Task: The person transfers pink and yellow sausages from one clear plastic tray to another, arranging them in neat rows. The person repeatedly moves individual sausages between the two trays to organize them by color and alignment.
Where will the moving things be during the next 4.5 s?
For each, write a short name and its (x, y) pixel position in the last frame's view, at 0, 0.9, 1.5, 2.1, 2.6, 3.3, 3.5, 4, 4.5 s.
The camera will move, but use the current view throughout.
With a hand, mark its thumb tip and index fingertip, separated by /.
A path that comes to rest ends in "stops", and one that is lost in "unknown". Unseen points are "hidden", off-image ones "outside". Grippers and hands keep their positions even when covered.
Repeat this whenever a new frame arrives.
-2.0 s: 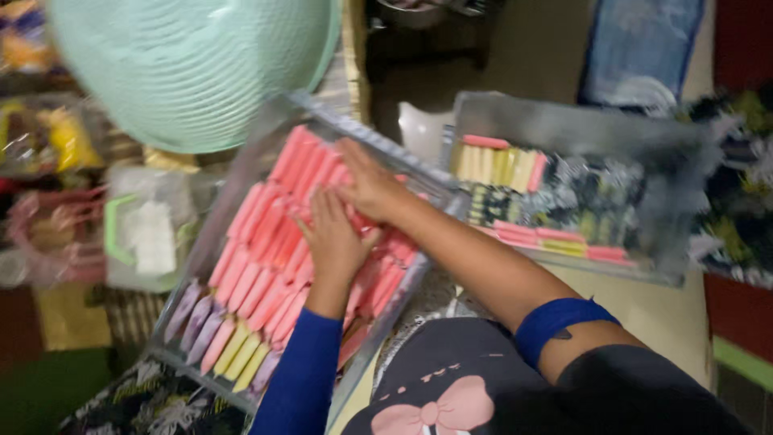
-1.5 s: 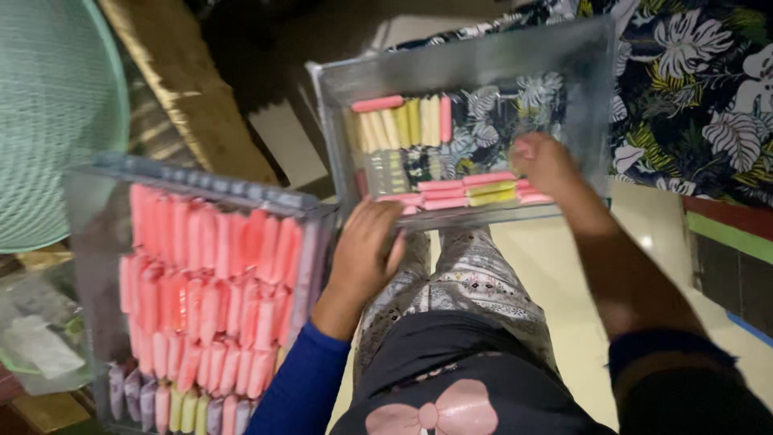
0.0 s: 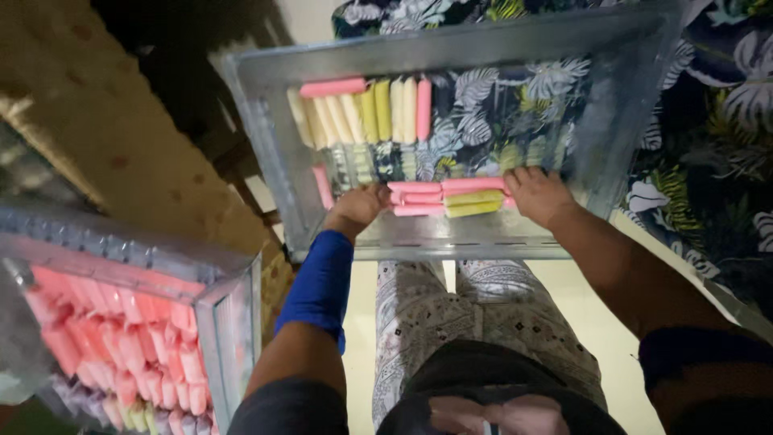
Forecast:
bunch of pink ice candy sticks: (517, 193) (562, 156) (303, 179) (217, 178) (167, 303) (151, 285) (151, 285) hidden hidden
pink ice candy stick: (368, 196) (396, 171) (157, 345) (189, 308) (245, 302) (217, 335) (199, 337) hidden hidden
left hand: (385, 205)/(382, 192) (412, 186)/(404, 180) (190, 353)/(143, 329) (210, 319)/(191, 296) (273, 308)/(272, 302) (235, 336)/(222, 328) (225, 340)/(210, 331) (384, 257)/(385, 240) (452, 206)/(446, 186)
right hand: (515, 194)/(512, 177) (551, 172)/(561, 154) (338, 172)/(321, 136) (225, 174)/(219, 136) (214, 293)/(196, 292) (160, 271)/(138, 251) (272, 186)/(259, 148) (545, 163)/(553, 147) (495, 211)/(508, 177)

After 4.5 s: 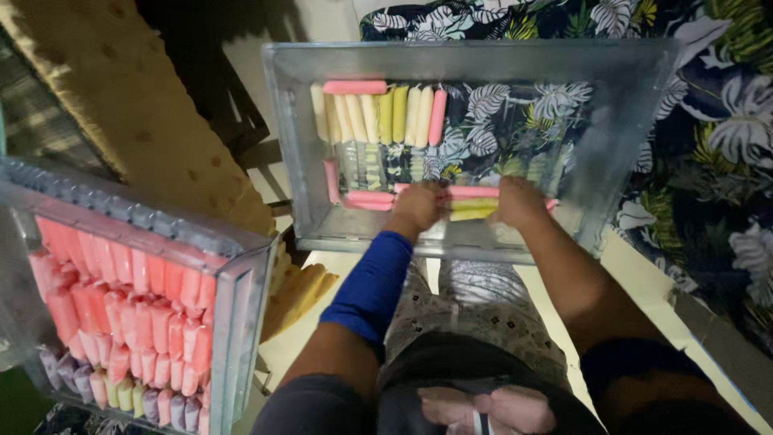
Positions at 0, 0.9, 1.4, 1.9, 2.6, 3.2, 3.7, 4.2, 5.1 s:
yellow ice candy stick: (473, 204) (477, 211) (476, 209) (472, 212) (494, 192) (185, 186) (106, 336) (65, 323) (45, 324)
yellow ice candy stick: (473, 214) (477, 215) (476, 214) (471, 219) (522, 209) (198, 201) (107, 352) (93, 338) (84, 350)
pink ice candy stick: (473, 191) (477, 201) (477, 200) (473, 204) (515, 211) (202, 132) (143, 300) (114, 275) (71, 232)
left hand: (452, 213)/(447, 193) (465, 215)/(453, 196) (455, 211)/(453, 196) (458, 225)/(454, 201) (506, 220)/(494, 183) (222, 319)/(199, 304) (230, 365)/(215, 361) (160, 358)/(134, 354) (141, 274)/(105, 269)
right hand: (491, 221)/(505, 190) (493, 214)/(493, 199) (479, 225)/(487, 203) (475, 235)/(482, 209) (515, 215)/(503, 194) (277, 151)/(240, 103) (161, 278)/(147, 265) (109, 261)/(93, 258) (88, 247)/(82, 244)

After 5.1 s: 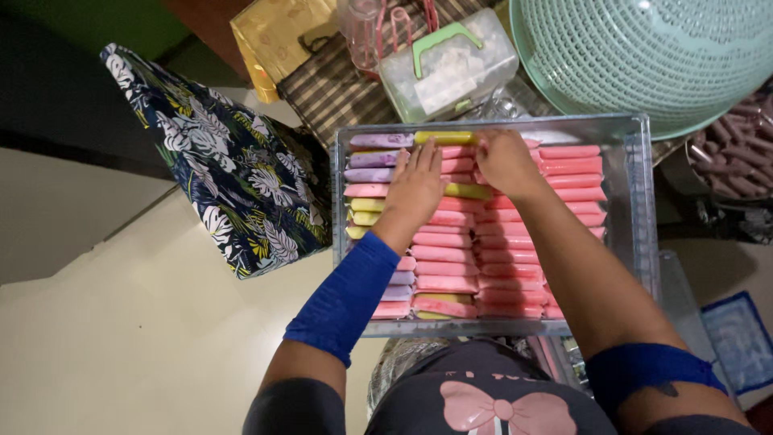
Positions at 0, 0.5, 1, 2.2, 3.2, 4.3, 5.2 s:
coral pink ice candy stick: hidden hidden hidden (531, 417) (532, 421) (534, 433) (720, 332)
pink ice candy sticks: hidden hidden hidden (514, 343) (534, 362) (525, 379) (567, 398)
left hand: (447, 180)/(438, 147) (436, 194)/(436, 172) (394, 146)/(398, 129) (494, 323)/(496, 316) (521, 358)/(510, 353) (503, 368)/(496, 365) (570, 410)/(560, 396)
right hand: (480, 146)/(474, 137) (506, 165)/(509, 141) (704, 358)/(717, 347) (515, 421)/(526, 412) (519, 412)/(520, 417) (515, 421)/(519, 426) (670, 340)/(687, 324)

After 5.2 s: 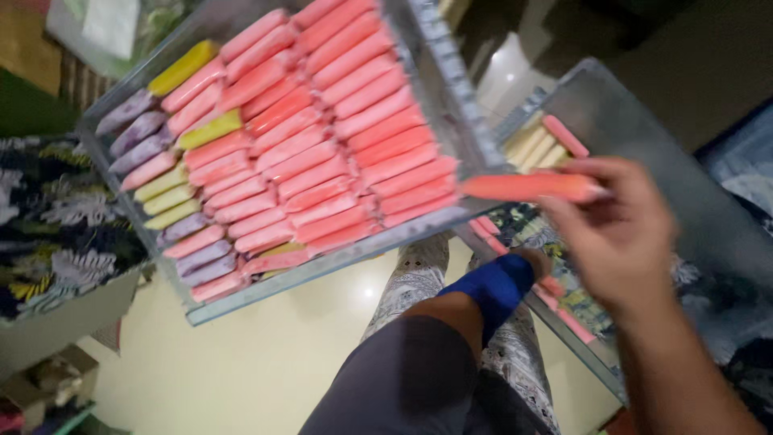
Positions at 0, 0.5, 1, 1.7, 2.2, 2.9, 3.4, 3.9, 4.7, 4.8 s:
coral pink ice candy stick: (531, 187) (405, 192) (388, 193) (388, 193) (388, 193) (388, 193) hidden hidden hidden hidden
pink ice candy sticks: (546, 285) (516, 284) (210, 250) (270, 248) (252, 251) (257, 244) (257, 244) hidden hidden hidden
left hand: (561, 294)/(554, 280) (516, 293)/(527, 274) (270, 267)/(275, 218) (290, 231)/(303, 208) (289, 249)/(289, 228) (292, 262)/(287, 237) (369, 252)/(368, 212) (504, 255)/(512, 242) (471, 236)/(466, 224) (469, 237)/(464, 230)
right hand: (549, 204)/(571, 172) (439, 175)/(458, 165) (506, 158)/(516, 127) (370, 250)/(368, 218) (331, 242)/(318, 228) (453, 149)/(451, 126) (535, 154)/(531, 126) (575, 263)/(594, 260) (576, 180)/(594, 195) (577, 181)/(593, 194)

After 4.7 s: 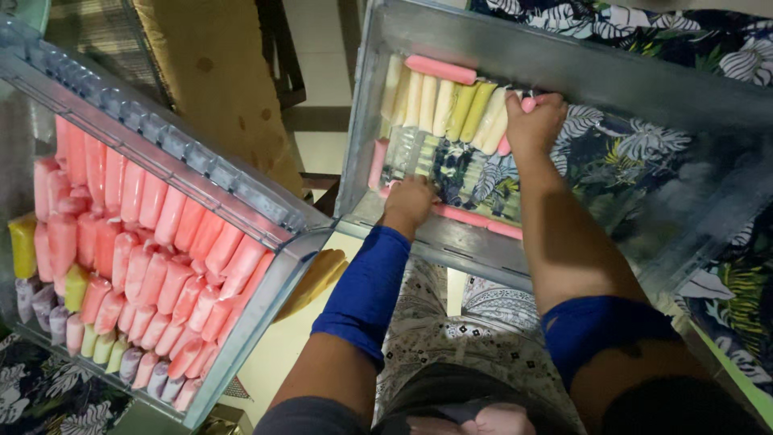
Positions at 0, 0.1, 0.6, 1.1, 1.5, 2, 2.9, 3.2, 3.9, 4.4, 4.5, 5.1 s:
pink ice candy stick: (461, 215) (461, 215) (461, 215) (461, 215) (461, 215) (461, 215) (502, 219) (518, 216) (525, 187) stops
left hand: (438, 199)/(430, 189) (437, 201)/(432, 195) (438, 207)/(443, 202) (452, 215)/(447, 208) (448, 210)/(441, 196) (451, 203)/(443, 194) (444, 213)/(439, 212) (478, 221)/(475, 214) (496, 230)/(480, 228) (479, 235)/(469, 225) (482, 236)/(469, 224) (493, 244)/(480, 237)
right hand: (509, 88)/(538, 94) (512, 88)/(538, 93) (518, 85)/(539, 98) (548, 222)/(555, 223) (577, 251)/(584, 257) (574, 243)/(583, 241) (575, 235)/(578, 230) (542, 236)/(546, 224) (538, 254)/(543, 253) (521, 255)/(531, 251) (519, 256)/(530, 250) (514, 253)/(523, 244)

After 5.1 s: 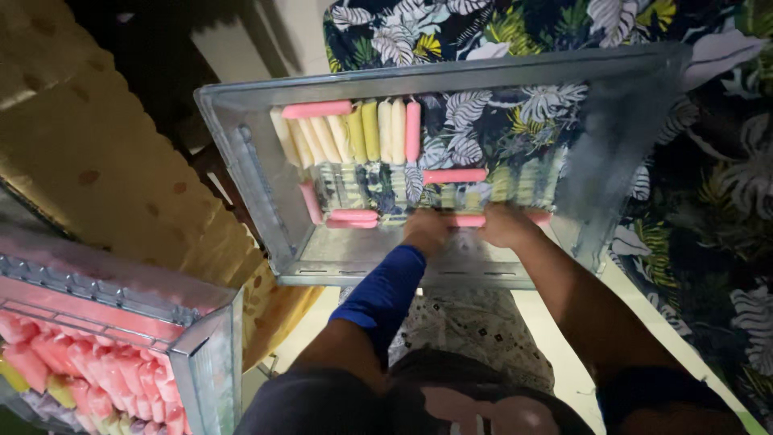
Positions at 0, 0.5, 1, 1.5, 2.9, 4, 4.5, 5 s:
pink ice candy stick: (316, 110) (316, 110) (316, 110) (316, 110) (316, 110) (330, 96) (334, 127) (103, 187)
pink ice candy stick: (455, 176) (455, 176) (450, 174) (476, 174) hidden hidden hidden hidden
pink ice candy stick: (466, 221) (464, 225) (460, 221) (306, 335) (184, 352) hidden hidden hidden
left hand: (457, 228)/(446, 223) (454, 235)/(439, 229) (441, 238)/(437, 229) (300, 366)/(304, 337) (210, 346)/(162, 335) (231, 368)/(174, 353) (245, 353)/(193, 338) (247, 325)/(200, 315)
right hand: (482, 231)/(490, 218) (481, 231)/(486, 215) (474, 191)/(476, 167) (470, 170)/(488, 178) (209, 218)/(173, 185) (374, 106)/(371, 77) (380, 110)/(381, 97) (231, 149)/(225, 110)

